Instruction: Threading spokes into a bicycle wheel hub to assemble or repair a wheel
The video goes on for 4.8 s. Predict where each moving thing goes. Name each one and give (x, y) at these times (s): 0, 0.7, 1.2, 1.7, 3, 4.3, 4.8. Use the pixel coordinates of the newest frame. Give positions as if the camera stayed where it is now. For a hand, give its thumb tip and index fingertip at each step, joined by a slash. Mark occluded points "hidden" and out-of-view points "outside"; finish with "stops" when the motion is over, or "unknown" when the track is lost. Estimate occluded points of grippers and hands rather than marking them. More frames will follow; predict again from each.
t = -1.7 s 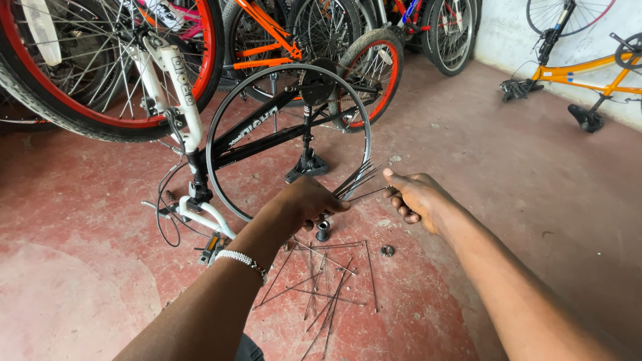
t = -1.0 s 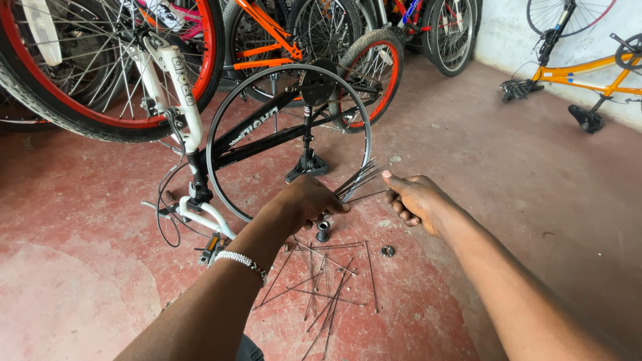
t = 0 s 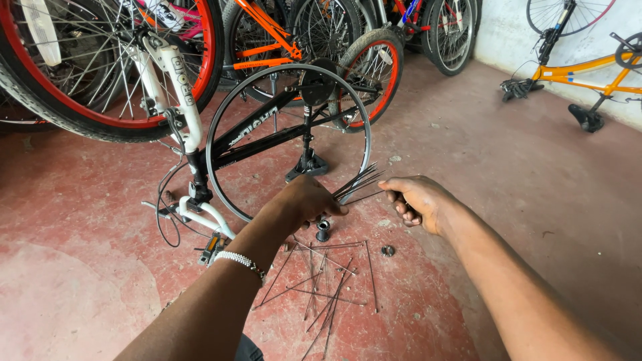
bundle of black spokes: (347, 188) (344, 178) (324, 189) (315, 163) (348, 185) (342, 184) (340, 184)
left hand: (340, 211)/(332, 211) (344, 191)/(337, 200) (314, 207)/(318, 214) (308, 178)/(305, 187) (345, 197)/(339, 207) (335, 204)/(331, 208) (329, 204)/(329, 207)
right hand: (384, 186)/(391, 198) (382, 174)/(383, 186) (413, 156)/(411, 172) (392, 184)/(394, 195) (373, 183)/(375, 189) (397, 193)/(392, 194) (382, 186)/(382, 185)

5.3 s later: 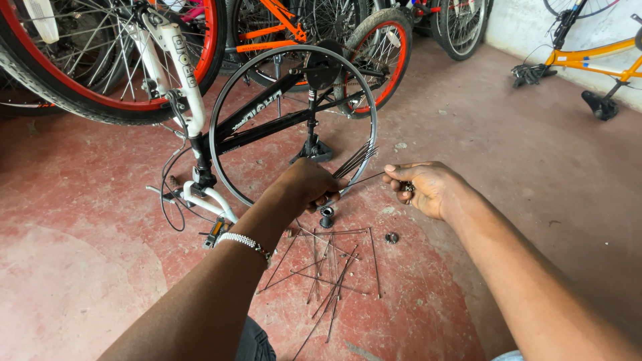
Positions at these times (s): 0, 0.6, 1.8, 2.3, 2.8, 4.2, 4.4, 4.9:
right hand: (386, 171)/(387, 171) (388, 163)/(389, 164) (390, 156)/(398, 179) (390, 159)/(394, 181) (385, 159)/(390, 186) (384, 165)/(387, 184) (387, 171)/(386, 181) (384, 173)/(389, 185)

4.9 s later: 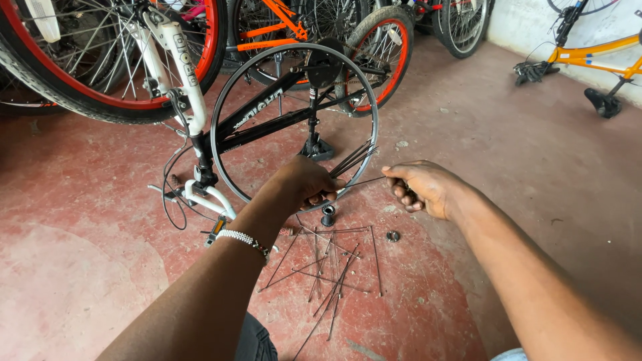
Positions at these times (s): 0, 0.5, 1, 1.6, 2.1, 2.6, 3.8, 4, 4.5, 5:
handful of silver spoke nipples: (409, 193) (405, 194) (401, 193) (403, 190) (401, 187) (399, 185) (408, 183) (410, 188) stops
left hand: (337, 187)/(333, 193) (332, 185)/(330, 190) (333, 188)/(331, 194) (337, 189)/(335, 192) (334, 193)/(335, 194) (335, 190)/(335, 194) (351, 181)/(346, 179) stops
right hand: (385, 170)/(389, 182) (382, 164)/(383, 182) (384, 175)/(384, 178) (386, 169)/(385, 179) (376, 175)/(376, 185) (384, 174)/(383, 178) (388, 168)/(392, 175) (389, 156)/(396, 181) (384, 164)/(389, 178) (386, 172)/(391, 182)

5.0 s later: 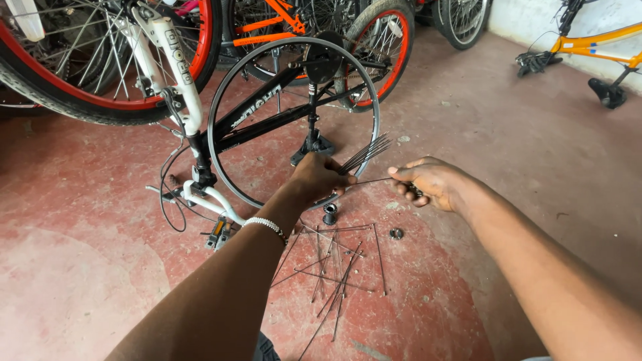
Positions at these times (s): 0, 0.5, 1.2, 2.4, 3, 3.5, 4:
bundle of black spokes: (357, 158) (357, 154) (348, 151) (335, 171) (358, 181) (352, 177) (346, 172)
handful of silver spoke nipples: (414, 191) (416, 189) hidden (398, 194) (406, 182) (410, 181) (417, 184)
left hand: (355, 181)/(349, 179) (356, 181)/(349, 178) (346, 172)/(343, 171) (336, 188)/(333, 189) (358, 197)/(353, 191) (353, 186)/(351, 190) (347, 190)/(341, 193)
right hand: (390, 170)/(395, 181) (391, 163)/(396, 179) (398, 157)/(408, 165) (385, 185)/(380, 186) (389, 168)/(388, 171) (394, 166)/(392, 168) (409, 176)/(403, 172)

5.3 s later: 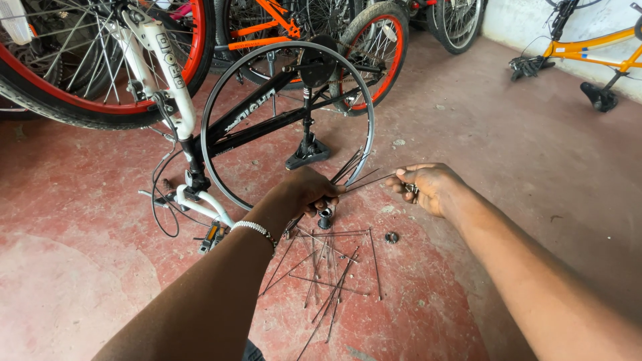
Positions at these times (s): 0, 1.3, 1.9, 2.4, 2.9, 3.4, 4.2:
bundle of black spokes: (339, 175) (341, 171) (342, 168) (342, 164) (344, 162) (343, 165) (338, 168)
handful of silver spoke nipples: (410, 190) (409, 180) (411, 176) (410, 173) (416, 185) (421, 186) (409, 186)
single black spoke: (365, 185) (368, 178) (369, 175) (369, 172) (372, 174) (371, 176) (365, 180)
left hand: (340, 194)/(336, 200) (344, 187)/(340, 193) (343, 184)/(340, 189) (343, 181)/(342, 184) (340, 182)/(341, 184) (340, 187)/(336, 188) (335, 188)/(333, 190)
right hand: (399, 174)/(396, 173) (397, 161)/(393, 163) (402, 155)/(397, 158) (402, 152)/(396, 153) (400, 154)/(407, 169) (401, 158)/(408, 171) (395, 162)/(398, 172)

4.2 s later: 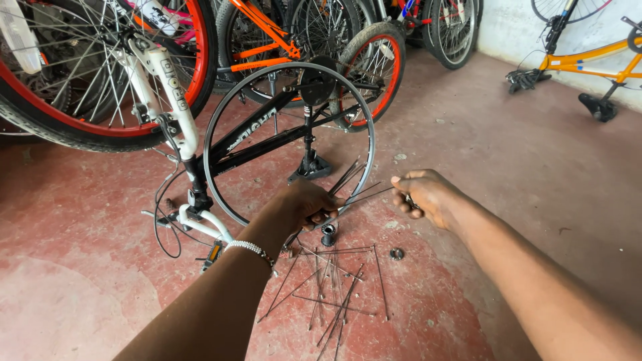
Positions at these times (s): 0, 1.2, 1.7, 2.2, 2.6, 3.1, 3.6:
right hand: (395, 179)/(398, 188) (397, 181)/(401, 194) (390, 179)/(398, 205) (392, 176)/(393, 196) (393, 180)/(395, 196) (389, 183)/(394, 192) (390, 193)/(398, 194)

